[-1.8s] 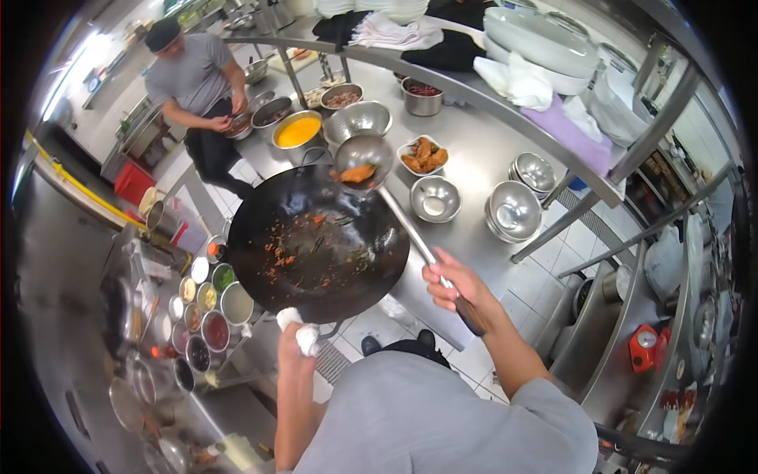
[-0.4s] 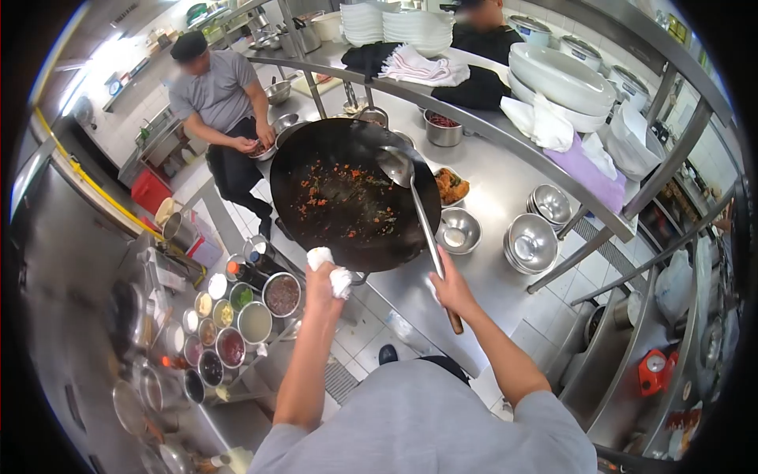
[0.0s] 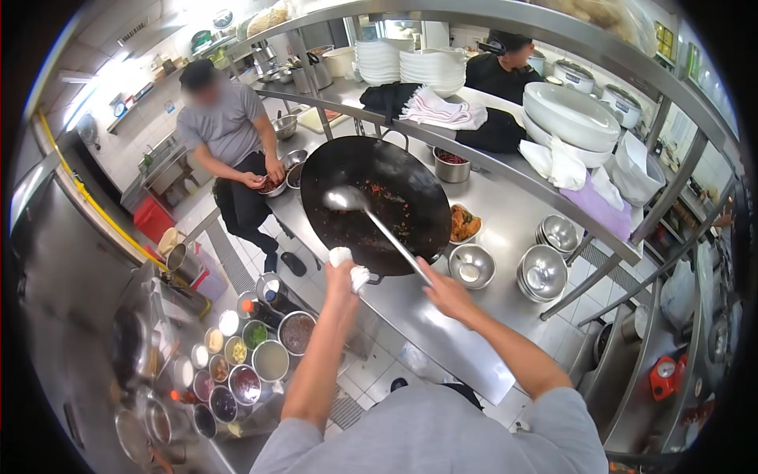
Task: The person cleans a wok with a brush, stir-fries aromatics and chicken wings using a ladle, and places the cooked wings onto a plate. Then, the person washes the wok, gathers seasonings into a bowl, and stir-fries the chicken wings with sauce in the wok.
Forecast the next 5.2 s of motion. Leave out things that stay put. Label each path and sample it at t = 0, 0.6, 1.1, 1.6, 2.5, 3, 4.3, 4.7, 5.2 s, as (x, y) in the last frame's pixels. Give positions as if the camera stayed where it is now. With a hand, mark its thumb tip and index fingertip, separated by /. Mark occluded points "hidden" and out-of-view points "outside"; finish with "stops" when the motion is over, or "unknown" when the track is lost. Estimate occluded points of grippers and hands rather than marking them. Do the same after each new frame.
black wok: (374, 205) (360, 211) (363, 216) (370, 212) (365, 196) (356, 215) outside outside outside
long steel ladle: (388, 237) (430, 239) (448, 252) (453, 252) (466, 243) (456, 251) outside outside outside
white cloth: (351, 268) (330, 275) (329, 278) (333, 273) (348, 250) (336, 275) outside outside outside
left hand: (354, 262)/(347, 251) (331, 266)/(324, 254) (332, 270)/(326, 259) (337, 264)/(329, 255) (347, 241)/(341, 235) (335, 269)/(330, 263) outside outside outside
right hand: (433, 283)/(428, 255) (473, 272)/(464, 249) (490, 287)/(480, 265) (497, 290)/(485, 268) (510, 280)/(497, 258) (492, 303)/(488, 279) outside outside outside

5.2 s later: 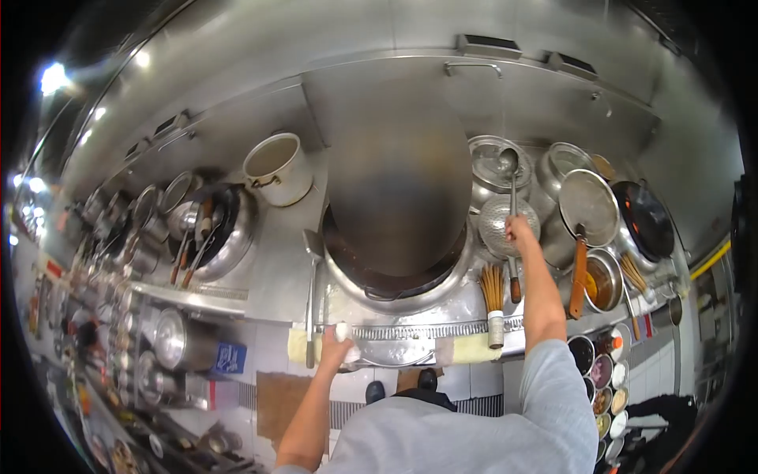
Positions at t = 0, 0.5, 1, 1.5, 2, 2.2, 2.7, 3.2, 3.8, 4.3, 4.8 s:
long steel ladle: (513, 196) (503, 237) (469, 286) (505, 218) (492, 197) (494, 195) (453, 244) (510, 290) (515, 301) stops
long metal spatula: (311, 294) (311, 294) (311, 294) (311, 294) (311, 294) (309, 314) (313, 295) stops
bamboo wok brush: (494, 306) (494, 306) (494, 306) (494, 306) (494, 306) (494, 306) (494, 306) (494, 306) (501, 304) (499, 327) (499, 327)
left hand: (349, 336)/(338, 322) (350, 349)/(338, 328) (379, 324)/(375, 298) (342, 364)/(341, 355) (304, 414)/(291, 408) (306, 388)/(288, 377) (312, 357)/(303, 345) (314, 359)/(304, 346) (324, 381)/(322, 373) (309, 398)/(308, 396) (312, 423)/(312, 424)
right hand: (506, 213)/(507, 215) (519, 258)/(509, 254) (479, 362)/(491, 336) (501, 245)/(503, 240) (500, 202)/(499, 204) (503, 206)/(506, 213) (460, 297)/(464, 280) (507, 338)/(517, 319) (493, 330)/(496, 315) (360, 291)/(362, 289) (398, 308)/(400, 305)

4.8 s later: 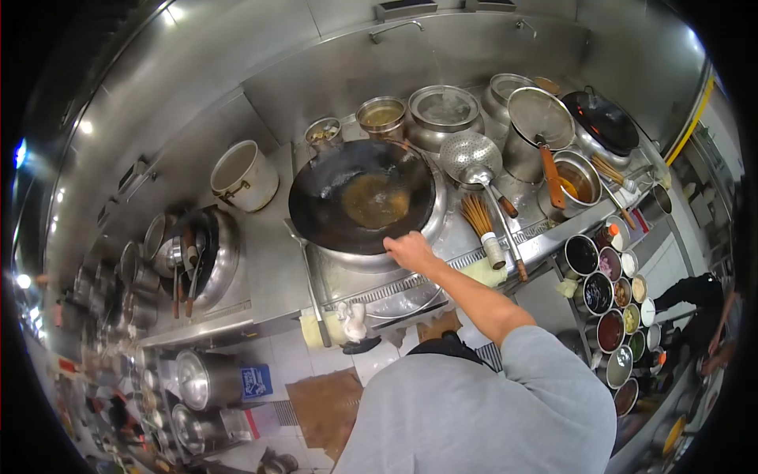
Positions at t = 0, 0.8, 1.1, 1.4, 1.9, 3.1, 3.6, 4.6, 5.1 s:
black wok: (361, 197) (380, 179) (389, 163) (378, 206) (367, 194) stops
long steel ladle: (500, 219) (500, 219) (500, 219) (500, 219) (500, 219) (491, 192) (461, 126) (449, 210) (411, 214)
left hand: (351, 406)/(351, 408) (357, 389)/(357, 387) (359, 390)/(360, 390) (358, 393)/(359, 393) (358, 394)/(359, 394) (361, 399)/(364, 400) (356, 415)/(357, 414) (390, 253)/(388, 242) (374, 256)/(372, 245)
right hand: (391, 249)/(392, 246) (405, 229)/(416, 228) (409, 203)/(420, 204) (392, 256)/(402, 251) (379, 251)/(381, 246) (499, 223)/(500, 218) (459, 132)/(462, 134) (476, 235)/(465, 232) (440, 255)/(442, 233)

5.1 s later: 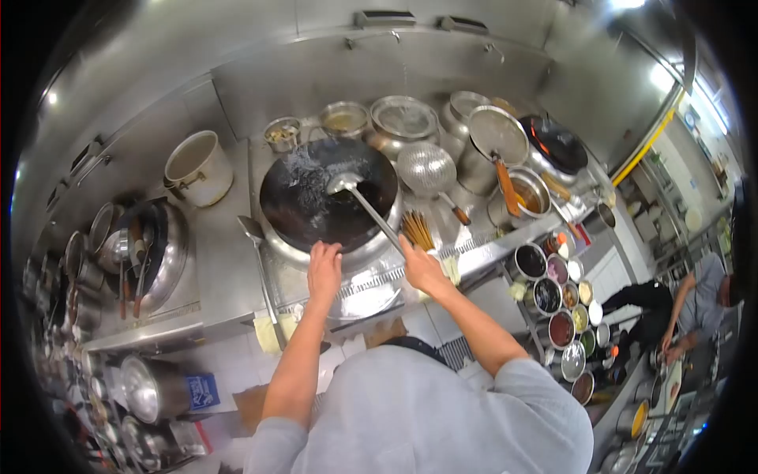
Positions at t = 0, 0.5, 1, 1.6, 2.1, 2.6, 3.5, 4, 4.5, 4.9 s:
black wok: (329, 194) (328, 194) (329, 191) (330, 190) (329, 192) (326, 182) (325, 200) (314, 216) (305, 234) (301, 237)
long steel ladle: (374, 216) (391, 252) stops
left hand: (340, 255)/(339, 244) (348, 267)/(343, 240) (353, 265)/(345, 240) (350, 265)/(343, 240) (347, 254)/(344, 242) (357, 247)/(346, 247) (338, 257)/(328, 259) (332, 285)/(320, 288) (328, 310)/(318, 314) (326, 315)/(316, 319)
right hand: (404, 256)/(406, 235) (426, 309)/(433, 304) (424, 302)/(429, 302) (428, 298)/(420, 303) (411, 326)/(408, 324) (398, 324)/(395, 323) (375, 313)/(372, 313) (355, 326)/(350, 327) stops

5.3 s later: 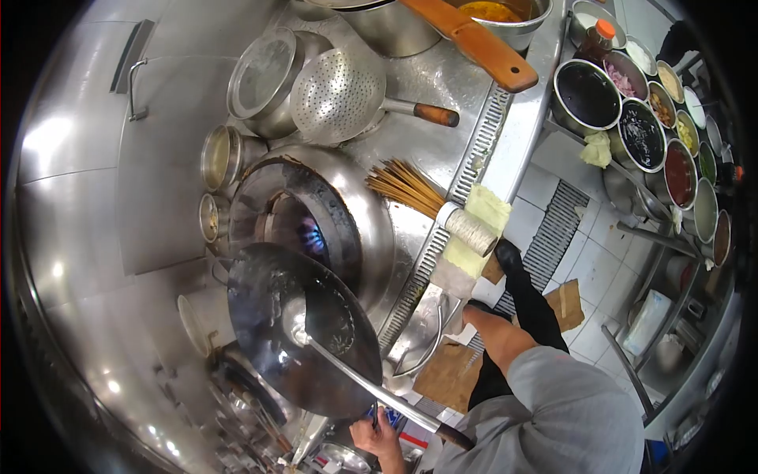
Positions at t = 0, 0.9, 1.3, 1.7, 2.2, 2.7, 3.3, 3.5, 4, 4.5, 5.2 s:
black wok: (304, 331) (304, 330) (304, 329) (304, 330) (304, 330) (303, 330) (291, 306) (278, 284) (274, 259) stops
long steel ladle: (365, 382) (365, 382) (365, 382) (365, 382) (365, 382) (365, 382) (365, 382) (365, 382) (191, 293) (123, 71) (229, 106)
left hand: (381, 406)/(376, 421) (384, 403)/(379, 420) (383, 404)/(378, 419) (384, 403)/(378, 419) (383, 404)/(377, 419) (382, 404)/(377, 420) (358, 383)/(355, 400) (341, 366)/(337, 382) (338, 342)/(330, 351) (360, 355)/(316, 348) (358, 371)/(313, 365)
right hand: (446, 303)/(442, 303) (441, 310)/(438, 309) (444, 312)/(441, 311) (443, 313)/(441, 312) (434, 319)/(432, 317) (435, 318)/(433, 316) (509, 286)/(512, 285) (419, 343)/(413, 352) (254, 313)/(255, 294) (136, 92)/(145, 88) (240, 100)/(244, 105)

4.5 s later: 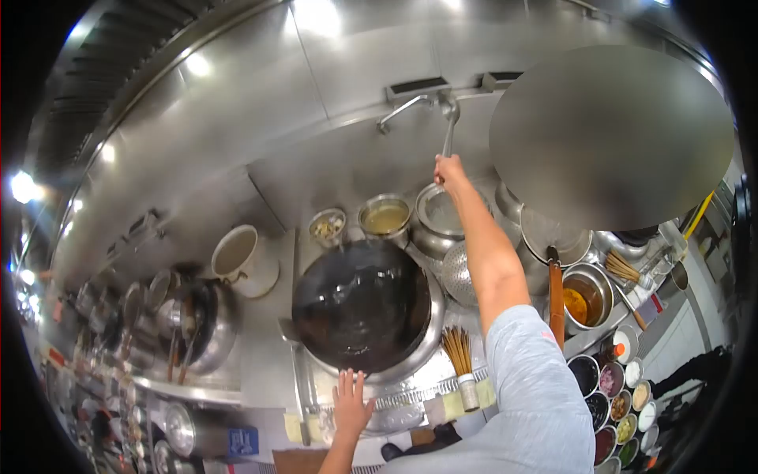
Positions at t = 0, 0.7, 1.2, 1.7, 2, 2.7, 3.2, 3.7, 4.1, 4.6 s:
long steel ladle: (449, 142) (467, 246) (430, 353) (361, 389) (372, 358) hidden hidden hidden hidden hidden
white cloth: hidden hidden (310, 446) (313, 434) (312, 443) outside hidden hidden hidden hidden
left hand: (374, 398)/(361, 373) (366, 404)/(355, 379) (349, 415)/(338, 396) (332, 436)/(312, 419) (323, 437)/(310, 427) unknown
right hand: (436, 159)/(440, 164) (468, 247)/(468, 252) (456, 348)/(433, 353) (396, 413)/(393, 409) (411, 398)/(409, 374) outside outside outside outside outside

